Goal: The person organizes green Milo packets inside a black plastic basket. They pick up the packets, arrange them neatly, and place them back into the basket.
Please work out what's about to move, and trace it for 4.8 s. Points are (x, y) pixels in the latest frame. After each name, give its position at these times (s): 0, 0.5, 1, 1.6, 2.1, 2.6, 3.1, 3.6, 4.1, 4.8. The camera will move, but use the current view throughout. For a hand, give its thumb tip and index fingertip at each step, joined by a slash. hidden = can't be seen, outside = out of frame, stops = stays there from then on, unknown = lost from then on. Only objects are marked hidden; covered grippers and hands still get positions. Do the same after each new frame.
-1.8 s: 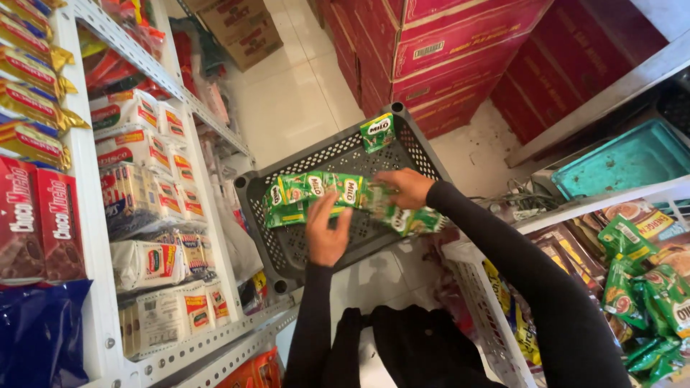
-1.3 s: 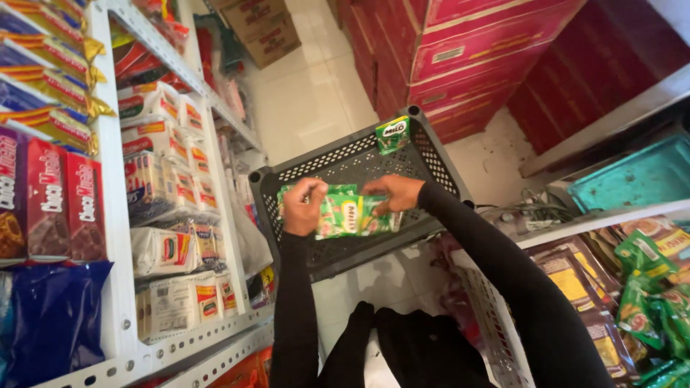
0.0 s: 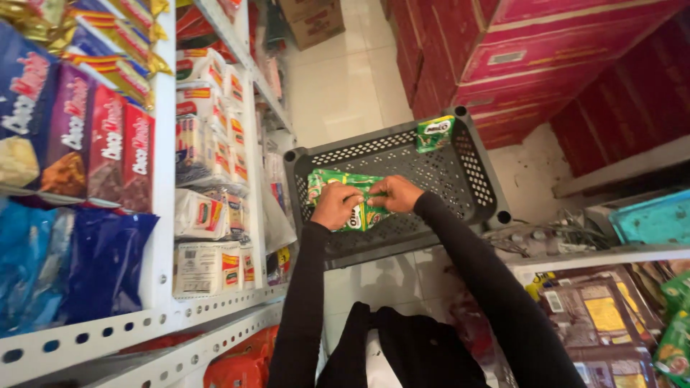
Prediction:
black plastic basket cart: (394, 189) (392, 179) (393, 193) (385, 186) (369, 169) (366, 161) (368, 145) stops
long strip of green Milo packets: (347, 200) (334, 153) (334, 153) (334, 153) (334, 153) (334, 153) (320, 161) (334, 152) (326, 151) (337, 138)
left hand: (361, 199)/(359, 196) (323, 218)/(288, 205) (308, 229)/(287, 210) (297, 223)/(280, 207) (283, 202)/(270, 183) (280, 192)/(266, 174) (291, 194)/(264, 169) (325, 177)/(311, 156) (325, 174)/(317, 148) (335, 152)/(334, 151)
right hand: (371, 205)/(372, 199) (447, 266)/(449, 277) (416, 240)/(411, 246) (402, 220)/(388, 223) (395, 216)/(387, 218) (390, 216)/(383, 222) (348, 161)/(348, 149) (351, 161)/(361, 143) (361, 161)/(360, 150) (365, 156)/(365, 144)

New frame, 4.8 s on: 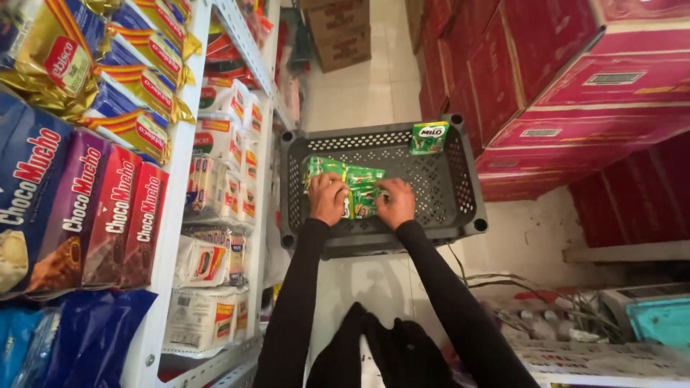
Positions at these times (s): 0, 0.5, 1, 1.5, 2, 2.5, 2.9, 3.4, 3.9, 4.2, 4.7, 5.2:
detached green Milo packet: hidden hidden hidden hidden hidden hidden (417, 196) (418, 155) (423, 158) (426, 156) (420, 154) (404, 167)
left hand: (346, 191)/(346, 190) (349, 197)/(349, 194) (355, 184)/(353, 183) (357, 178)/(356, 178) (367, 217)/(362, 207) (365, 216)/(363, 211) (347, 215)/(353, 208) (411, 176)/(406, 169) (418, 164)/(420, 157) (417, 149)/(419, 143) (408, 149)/(410, 138) (394, 149)/(391, 144)
right hand: (377, 197)/(378, 186) (359, 204)/(360, 195) (367, 193)/(372, 194) (375, 189)/(377, 186) (383, 208)/(376, 195) (382, 213)/(376, 207) (413, 201)/(415, 193) (435, 159)/(435, 156) (429, 156)/(431, 149) (436, 152)/(433, 147) (430, 156)/(430, 144) (415, 163)/(421, 166)

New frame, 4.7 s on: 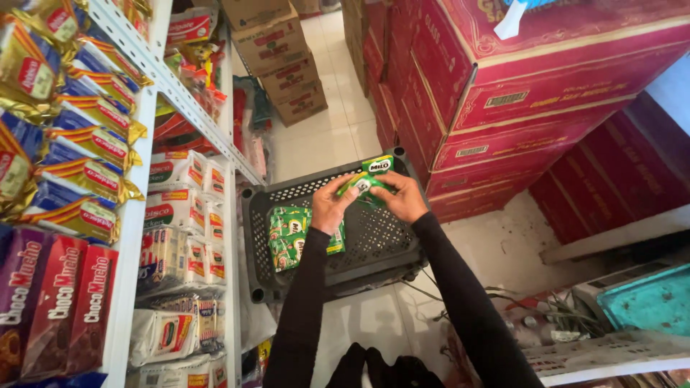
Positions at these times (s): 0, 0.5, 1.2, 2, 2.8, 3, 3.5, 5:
detached green Milo packet: (363, 189) (350, 204) (316, 214) (317, 227) (360, 202) (372, 189) (385, 168) (389, 163)
left hand: (352, 186)/(352, 176) (339, 189)/(335, 185) (316, 203)/(314, 203) (314, 215)/(310, 215) (362, 202)/(360, 199) (375, 200)/(372, 191) (382, 178)/(381, 175) (380, 178)/(374, 178)
right hand: (371, 188)/(370, 179) (359, 197)/(366, 199) (323, 201)/(328, 199) (331, 208)/(324, 206) (369, 188)/(365, 187) (383, 179)/(381, 179) (384, 186)/(401, 164) (389, 180)/(402, 165)

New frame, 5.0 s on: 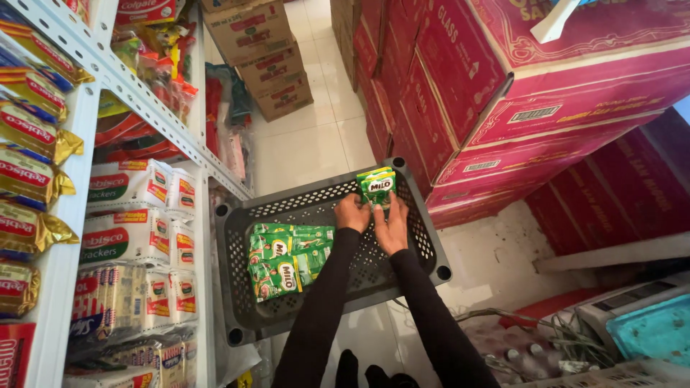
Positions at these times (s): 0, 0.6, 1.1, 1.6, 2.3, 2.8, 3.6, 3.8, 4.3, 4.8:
long strip of green Milo packets: (288, 259) (288, 259) (288, 259) (295, 264) (292, 261) (298, 258) (303, 253) (299, 250) (304, 263) (301, 263)
detached green Milo packet: (378, 190) (375, 201) (370, 207) (385, 206) (377, 206) (375, 218) stops
left hand: (368, 202)/(361, 201) (303, 294)/(287, 250) (303, 305)/(297, 259) (307, 294)/(305, 262) (308, 290)/(302, 264) (307, 267)/(307, 262) (279, 240)/(277, 229) (247, 251)/(243, 243) (310, 269)/(309, 233) (300, 262)/(305, 259)
right hand: (377, 207)/(392, 190) (376, 216)/(390, 198) (375, 221)/(387, 202) (376, 228)/(391, 206) (377, 226)/(387, 207) (377, 230)/(383, 220) (315, 287)/(319, 262) (329, 271)/(334, 264) (330, 280)/(327, 255) (327, 297)/(315, 262)

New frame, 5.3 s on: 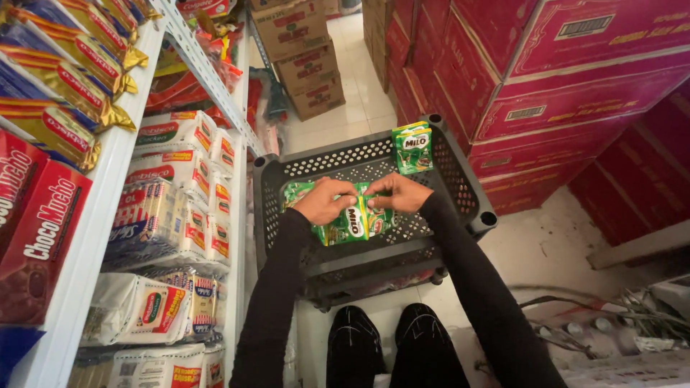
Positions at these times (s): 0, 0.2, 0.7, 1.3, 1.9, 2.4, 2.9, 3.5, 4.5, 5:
long strip of green Milo packets: (345, 216) (345, 217) (348, 218) (369, 217) (365, 208) (374, 195) (373, 203) (361, 220) (361, 219) (358, 198)
left hand: (355, 201)/(354, 199) (358, 204)/(357, 201) (359, 202)/(356, 203) (375, 206)/(381, 199) (377, 197)/(375, 188) (369, 186)/(372, 176) (365, 186)/(355, 176) (363, 205)/(360, 207) (369, 196)/(357, 207) (334, 161)/(333, 165)
right hand: (369, 206)/(364, 205) (370, 208)/(364, 206) (368, 204)/(370, 206) (382, 173)/(382, 178) (412, 169)/(404, 166) (393, 191)/(388, 174) (399, 188)/(388, 176) (376, 227)/(368, 219) (375, 219)/(365, 213) (399, 169)/(385, 160)

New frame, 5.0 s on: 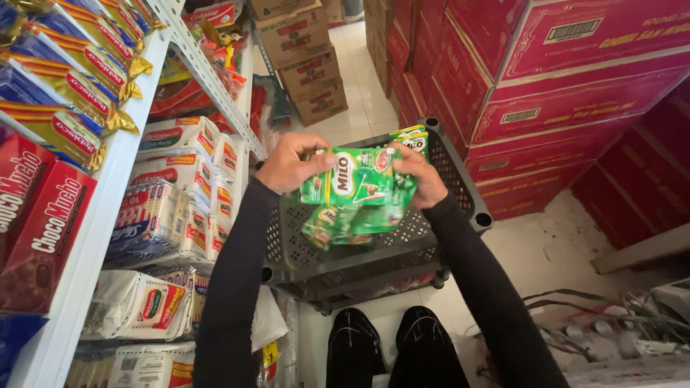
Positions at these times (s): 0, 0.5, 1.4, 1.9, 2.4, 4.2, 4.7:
long strip of green Milo packets: (356, 194) (350, 195) (323, 138) (318, 135) (295, 167) (419, 132) (371, 194)
left hand: (332, 158)/(332, 163) (319, 121)/(338, 126) (275, 35)/(276, 38) unknown
right hand: (394, 165)/(382, 157) (373, 200)/(357, 181) (348, 202)/(340, 181) (339, 213)/(345, 186) (401, 139)/(401, 136) unknown

